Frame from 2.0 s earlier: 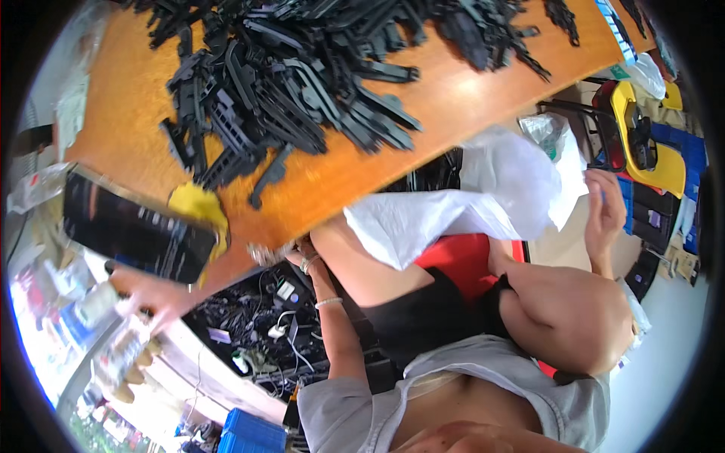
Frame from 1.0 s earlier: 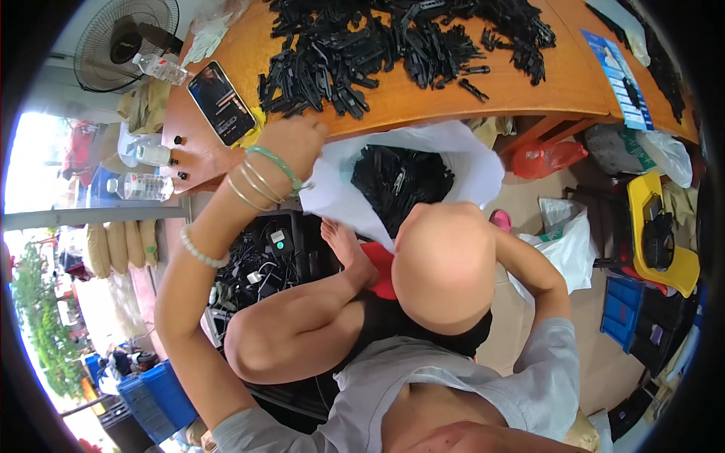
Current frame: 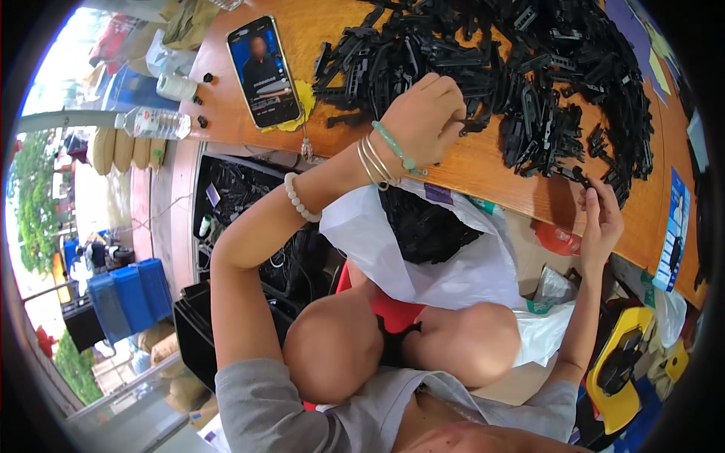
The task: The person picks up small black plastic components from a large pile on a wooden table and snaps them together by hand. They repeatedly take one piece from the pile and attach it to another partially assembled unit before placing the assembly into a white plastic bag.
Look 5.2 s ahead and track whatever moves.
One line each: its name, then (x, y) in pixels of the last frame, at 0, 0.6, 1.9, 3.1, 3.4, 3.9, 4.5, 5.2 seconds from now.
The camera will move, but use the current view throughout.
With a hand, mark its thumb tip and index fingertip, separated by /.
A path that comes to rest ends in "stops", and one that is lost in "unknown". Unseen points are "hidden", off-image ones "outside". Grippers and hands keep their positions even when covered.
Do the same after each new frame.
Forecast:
black plastic housing: (467, 122) (487, 167) (460, 216) hidden hidden hidden hidden hidden
small black plastic clip: (580, 178) (505, 184) (464, 224) hidden hidden hidden hidden hidden
black plastic housing: hidden (449, 118) (449, 118) (465, 179) (463, 175) (483, 199) (479, 211) (473, 217)
left hand: (455, 120)/(460, 111) (487, 160)/(494, 157) (448, 228)/(462, 201) (458, 165)/(466, 164) (453, 159)/(469, 160) (470, 193)/(476, 192) (467, 229)/(477, 197) (463, 229)/(474, 206)
right hand: (590, 187)/(587, 173) (508, 181)/(505, 171) (458, 225)/(471, 206) (527, 188)/(529, 172) (545, 181)/(536, 166) (486, 224)/(490, 215) (485, 228)/(496, 211) (480, 229)/(491, 210)

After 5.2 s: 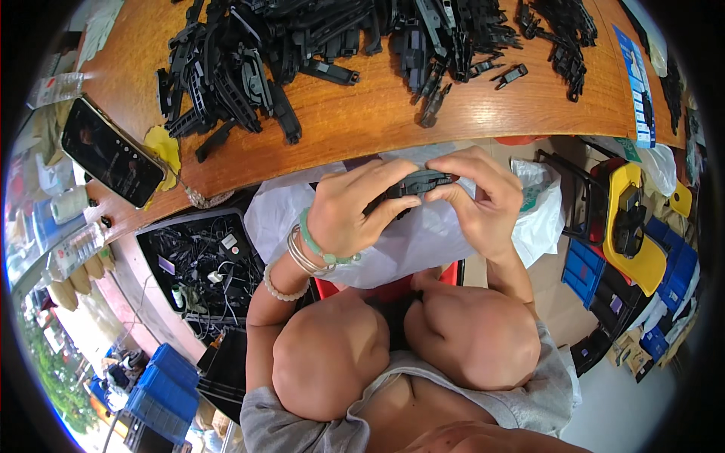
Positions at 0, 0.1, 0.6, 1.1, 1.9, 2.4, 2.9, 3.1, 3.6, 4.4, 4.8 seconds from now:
black plastic housing: (332, 74) (332, 74) (350, 81) (410, 144) (428, 186) (404, 199) hidden hidden hidden hidden hidden
small black plastic clip: (434, 105) (434, 105) (438, 110) (428, 185) (436, 197) (422, 202) hidden hidden hidden hidden hidden
black plastic housing: hidden hidden hidden hidden hidden hidden hidden (375, 90) (393, 118) (432, 166) (401, 210)
small black plastic clip: hidden hidden hidden (433, 84) (433, 84) (433, 84) (433, 118) (449, 102) (436, 167) (443, 176) (412, 213)
left hand: (409, 195)/(409, 163) (405, 196)/(406, 164) (330, 81)/(339, 66) (397, 147)/(395, 132) (418, 205)/(419, 167) (400, 188)/(402, 157) (351, 46)/(346, 38) (343, 84)/(345, 74) (377, 123)/(372, 108) (415, 183)/(420, 150) (392, 131)/(398, 104)
right hand: (430, 184)/(434, 157) (427, 186)/(432, 158) (455, 112)/(453, 100) (439, 182)/(440, 166) (428, 198)/(439, 162) (420, 207)/(420, 177) (435, 119)/(446, 100) (451, 123)/(462, 107) (441, 163)/(447, 148) (432, 177)/(442, 143) (427, 188)/(423, 163)

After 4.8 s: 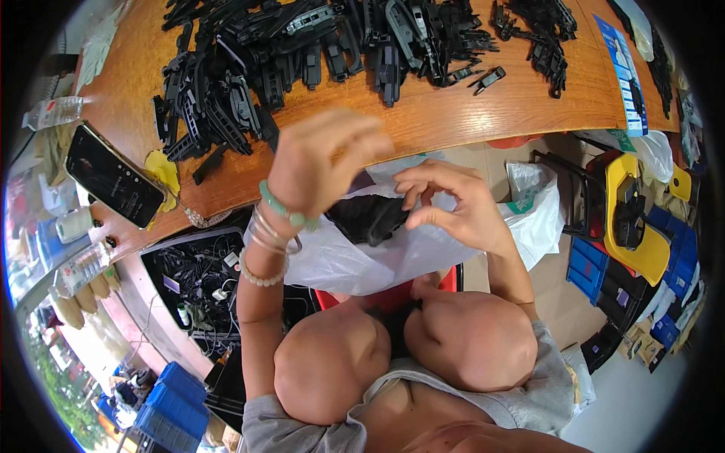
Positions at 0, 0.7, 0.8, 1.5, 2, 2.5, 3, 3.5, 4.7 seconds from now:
black plastic housing: (389, 77) (410, 84) (413, 82) (428, 139) (424, 153) hidden hidden hidden hidden
small black plastic clip: (488, 80) (478, 103) (493, 107) (439, 155) (436, 160) hidden hidden hidden hidden
black plastic housing: hidden hidden hidden hidden hidden hidden (391, 78) (430, 128) (428, 148)
small black plastic clip: hidden (468, 75) (468, 75) (468, 75) (468, 75) (468, 75) (488, 87) (431, 145) (441, 156)
left hand: (372, 145)/(376, 120) (386, 92)/(405, 75) (384, 91)/(404, 73) (416, 167)/(421, 126) (414, 170)/(417, 136) (392, 94)/(402, 70) (373, 67)/(382, 53) (419, 136)/(427, 127) (416, 168)/(422, 131)
right hand: (412, 199)/(406, 175) (484, 108)/(483, 91) (486, 112)/(487, 92) (438, 154)/(446, 132) (432, 157)/(436, 131) (424, 191)/(418, 168) (489, 98)/(486, 85) (444, 150)/(448, 132) (436, 161)/(439, 133)

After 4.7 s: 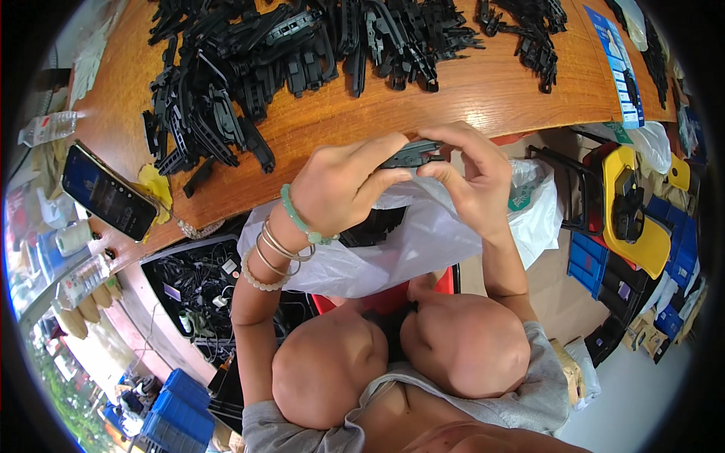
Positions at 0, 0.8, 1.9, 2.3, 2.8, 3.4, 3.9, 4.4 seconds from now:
black plastic housing: (357, 70) (370, 98) (399, 147) (380, 209) hidden hidden hidden hidden
small black plastic clip: hidden (445, 74) (412, 154) (391, 208) hidden hidden hidden hidden
black plastic housing: hidden hidden hidden hidden hidden (344, 72) (392, 139) (393, 167)
small black plastic clip: hidden hidden (435, 89) (435, 89) (433, 96) (461, 111) (393, 161) (399, 176)
left hand: (398, 174)/(402, 137) (347, 100)/(360, 83) (387, 161)/(388, 123) (372, 160)/(376, 134) (362, 52)/(397, 26) (343, 90)/(346, 57) (391, 169)/(389, 124) (387, 181)/(390, 141)
right hand: (419, 165)/(421, 137) (438, 84)/(455, 42) (404, 156)/(411, 120) (403, 181)/(400, 157) (425, 99)/(440, 93) (457, 115)/(459, 80) (411, 163)/(412, 141) (404, 173)/(406, 139)

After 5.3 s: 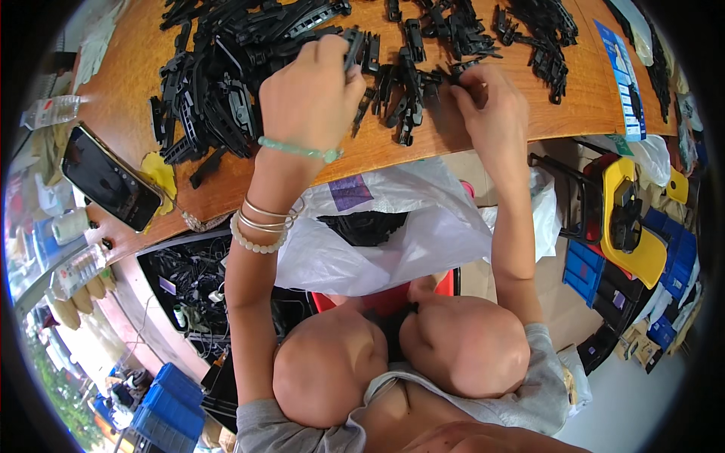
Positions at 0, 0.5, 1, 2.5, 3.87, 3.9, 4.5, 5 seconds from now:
black plastic housing: (353, 54) (381, 123) (393, 143) hidden hidden hidden hidden hidden
small black plastic clip: (459, 77) (469, 110) (386, 167) hidden hidden hidden hidden hidden
black plastic housing: hidden hidden hidden hidden (403, 145) (402, 145) (394, 173) hidden
small black plastic clip: hidden hidden (435, 109) (438, 105) (427, 155) (423, 158) (407, 180) hidden
left hand: (351, 66)/(337, 45) (363, 125)/(374, 100) (366, 135)/(388, 132) (358, 47)/(348, 40) (399, 166)/(398, 132) (398, 168)/(395, 132) (391, 192)/(388, 157) (351, 96)/(356, 78)
right hand: (456, 83)/(464, 69) (461, 117)/(452, 98) (416, 171)/(417, 156) (448, 118)/(454, 105) (425, 158)/(428, 141) (421, 161)/(424, 142) (405, 182)/(407, 147) (409, 170)/(406, 145)

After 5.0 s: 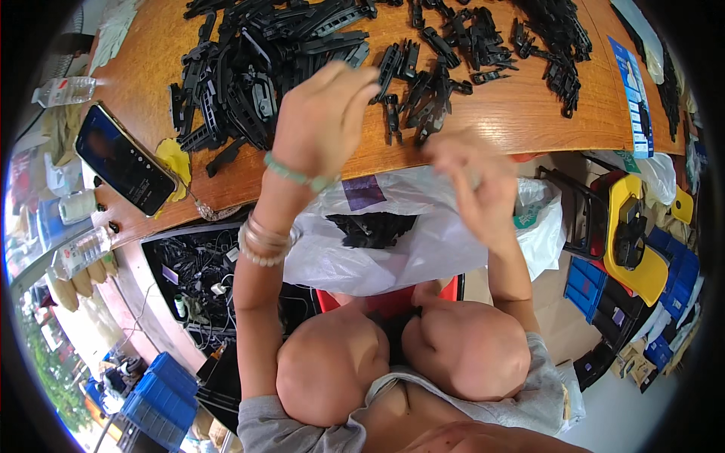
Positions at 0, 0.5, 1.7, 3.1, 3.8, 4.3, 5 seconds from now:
black plastic housing: (385, 70) (375, 59) (421, 161) hidden hidden hidden hidden
small black plastic clip: hidden (468, 84) (432, 168) hidden hidden hidden hidden
black plastic housing: hidden hidden (351, 73) (401, 163) (418, 175) hidden hidden
small black plastic clip: hidden hidden hidden (410, 176) (428, 185) hidden hidden
black plastic housing: hidden hidden hidden (337, 43) (337, 43) (349, 52) (377, 106)
small black plastic clip: hidden hidden hidden hidden hidden (436, 43) (438, 93)
left hand: (373, 98)/(379, 82) (379, 77)/(370, 62) (420, 179)/(422, 145) (406, 189)/(400, 155) (415, 198)/(415, 160) (345, 47)/(342, 33) (355, 95)/(364, 93)
right hand: (425, 173)/(424, 150) (467, 91)/(473, 83) (433, 170)/(443, 139) (432, 179)/(425, 166) (424, 185)/(430, 156) (452, 76)/(437, 58) (434, 96)/(437, 80)

